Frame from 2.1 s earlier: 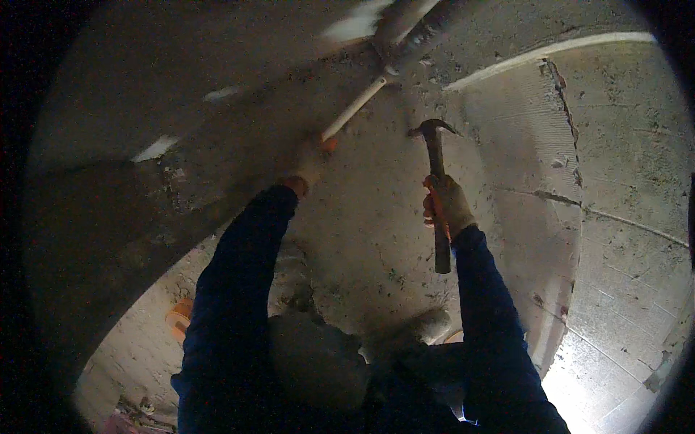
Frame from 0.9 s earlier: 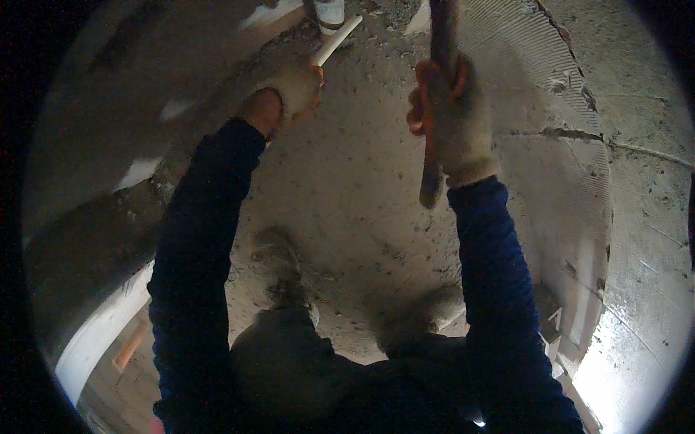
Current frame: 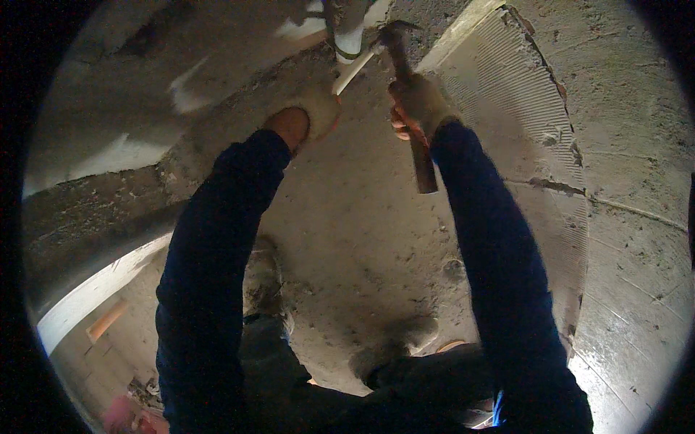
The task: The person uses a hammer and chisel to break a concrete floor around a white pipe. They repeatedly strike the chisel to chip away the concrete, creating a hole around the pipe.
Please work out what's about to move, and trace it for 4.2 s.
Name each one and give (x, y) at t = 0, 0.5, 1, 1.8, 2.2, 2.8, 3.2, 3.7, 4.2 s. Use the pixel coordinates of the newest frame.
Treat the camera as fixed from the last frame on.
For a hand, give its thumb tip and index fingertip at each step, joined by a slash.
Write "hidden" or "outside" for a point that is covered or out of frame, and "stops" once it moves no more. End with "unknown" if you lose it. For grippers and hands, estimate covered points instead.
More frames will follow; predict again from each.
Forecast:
claw hammer: (407, 84) (406, 82) (411, 92) (413, 169) (411, 176) (444, 108) (399, 111) (401, 106) (403, 102)
white rod-shaped chisel: (339, 86) (342, 86) (338, 95) (311, 165) (339, 110) (335, 119) (330, 111) (326, 102) (324, 96)
left hand: (342, 92)/(329, 111) (337, 89)/(335, 105) (335, 102)/(328, 112) (298, 186)/(298, 163) (334, 122)/(327, 118) (331, 134)/(326, 121) (327, 123)/(325, 119) (325, 119)/(323, 126) (321, 102)/(312, 121)
right hand: (387, 88)/(391, 96) (383, 85)/(387, 95) (387, 96)/(392, 101) (403, 171)/(404, 177) (398, 181)/(400, 182) (418, 125)/(426, 123) (383, 118)/(389, 118) (384, 109)/(390, 116) (385, 102)/(390, 114)

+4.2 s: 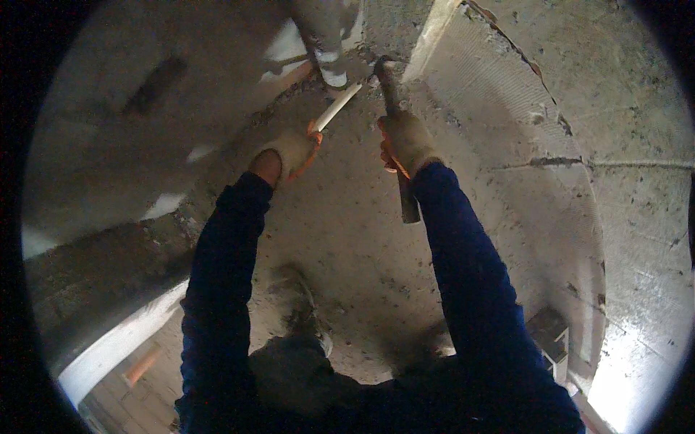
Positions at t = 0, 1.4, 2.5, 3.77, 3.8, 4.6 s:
claw hammer: (394, 115) (401, 179) (386, 133) (390, 140) (395, 137) (391, 162)
white rod-shaped chisel: (320, 124) (342, 148) (342, 149) (344, 146) (345, 146) (323, 150)
left hand: (319, 130)/(314, 149) (334, 156)/(336, 160) (340, 165)/(341, 160) (343, 163)/(342, 159) (342, 164)/(343, 160) (322, 155)/(321, 148)
right hand: (378, 119)/(385, 129) (390, 185)/(393, 192) (371, 140)/(376, 142) (371, 144)/(372, 148) (376, 141)/(377, 144) (374, 164)/(375, 173)

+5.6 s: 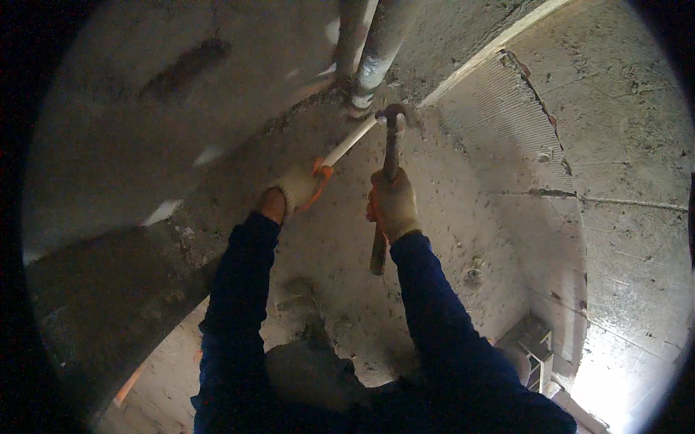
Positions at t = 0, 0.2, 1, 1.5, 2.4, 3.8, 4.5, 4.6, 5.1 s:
claw hammer: (390, 170) (450, 154) (403, 168) (405, 165) (401, 200) (402, 178) (408, 199) (412, 196) (443, 145)
white rod-shaped chisel: (331, 158) (331, 159) (333, 162) (338, 166) (345, 170) (340, 164) (334, 156) (330, 152) (332, 147)
left hand: (331, 165)/(330, 171) (330, 167)/(325, 177) (332, 178)/(325, 182) (336, 179)/(329, 175) (342, 182)/(341, 176) (338, 174)/(332, 176) (336, 169)/(335, 168) (332, 158)/(333, 153) (324, 152)/(333, 155)
right hand: (374, 169)/(379, 176) (416, 156)/(414, 153) (388, 169)/(390, 174) (389, 170)/(387, 173) (386, 201)/(390, 205) (387, 175)/(387, 180) (394, 199)/(397, 202) (397, 197)/(401, 199) (423, 148)/(431, 147)

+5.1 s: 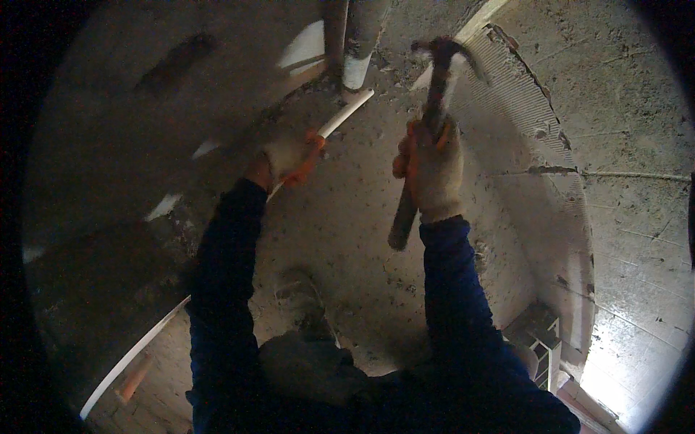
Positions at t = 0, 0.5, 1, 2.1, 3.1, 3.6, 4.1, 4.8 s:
claw hammer: (432, 122) (407, 123) (433, 106) (394, 128) (386, 147) (409, 189) (411, 182) (375, 106)
white rod-shaped chisel: (324, 132) (316, 135) (318, 133) (318, 139) (332, 148) (320, 159) (313, 155) (318, 146)
left hand: (315, 137)/(325, 141) (310, 148)/(314, 142) (316, 145)/(312, 137) (303, 148)/(313, 140) (330, 162)/(326, 150) (311, 170)/(319, 170) (309, 166)/(318, 168) (311, 158)/(318, 166)
right hand: (412, 125)/(421, 125) (387, 125)/(393, 127) (410, 111)/(413, 103) (373, 126)/(371, 131) (364, 151)/(369, 154) (393, 187)/(397, 191) (398, 186)/(402, 182) (364, 114)/(371, 119)

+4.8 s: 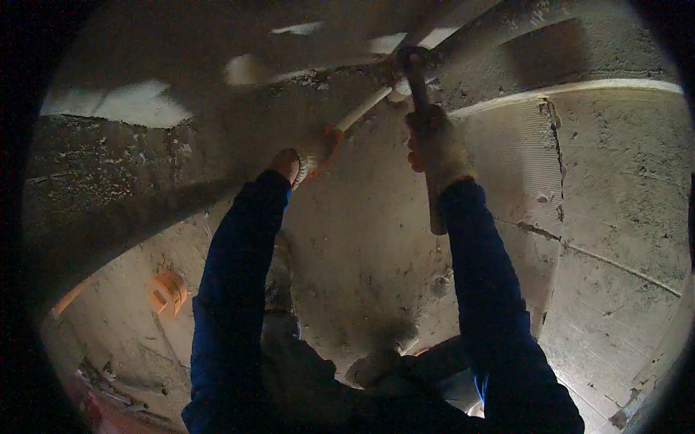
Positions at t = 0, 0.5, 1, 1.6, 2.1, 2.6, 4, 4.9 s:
claw hammer: (424, 116) (420, 110) (422, 103) (432, 65) (435, 161) (437, 193) (404, 59) (427, 168)
white rod-shaped chisel: (344, 125) (346, 130) (348, 134) (350, 138) (365, 145) (360, 136) (366, 137) (355, 142)
left hand: (334, 134)/(335, 143) (338, 138)/(341, 150) (341, 143)/(341, 146) (342, 149)/(344, 164) (368, 152)/(380, 165) (354, 142)/(361, 149) (364, 151)/(358, 154) (360, 143)/(363, 157)
right hand: (412, 118)/(413, 125) (406, 108)/(414, 112) (401, 102)/(408, 109) (414, 81)/(415, 81) (424, 162)/(428, 170) (426, 195)/(431, 198) (392, 83)/(398, 76) (418, 171)/(424, 178)

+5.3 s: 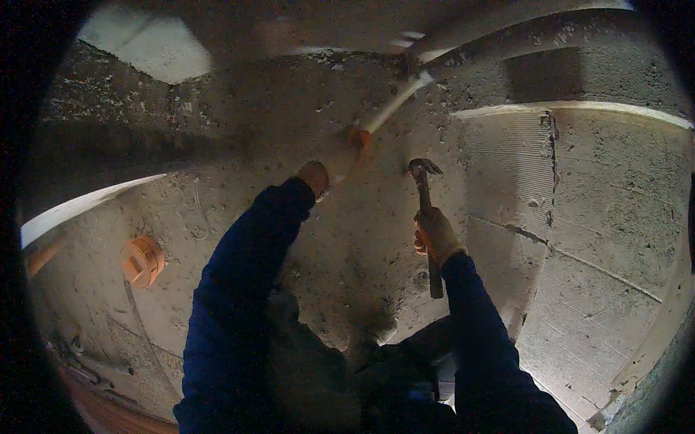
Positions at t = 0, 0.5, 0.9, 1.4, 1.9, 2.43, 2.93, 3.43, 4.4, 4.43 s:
claw hammer: (426, 209) (422, 211) (418, 212) (438, 145) (404, 79) (435, 100) (432, 200) (473, 93) (457, 83) (461, 83)
white rod-shaped chisel: (372, 127) (369, 121) (368, 128) (373, 134) (381, 139) (376, 139) (356, 116) (351, 114) stops
left hand: (366, 138)/(361, 141) (369, 133)/(367, 147) (371, 145)/(369, 155) (370, 144)/(381, 157) (391, 159)/(389, 156) (390, 148)/(389, 159) (358, 122)/(356, 134) (350, 124)/(341, 127) (348, 123)/(340, 114) (347, 124)/(339, 117)
right hand: (417, 217)/(419, 220) (413, 217)/(416, 221) (408, 221)/(413, 224) (425, 151)/(430, 142) (399, 95)/(408, 87) (430, 112)/(437, 116) (426, 206)/(429, 210) (450, 114)/(443, 116) (441, 102)/(440, 100) (440, 102)/(440, 100)

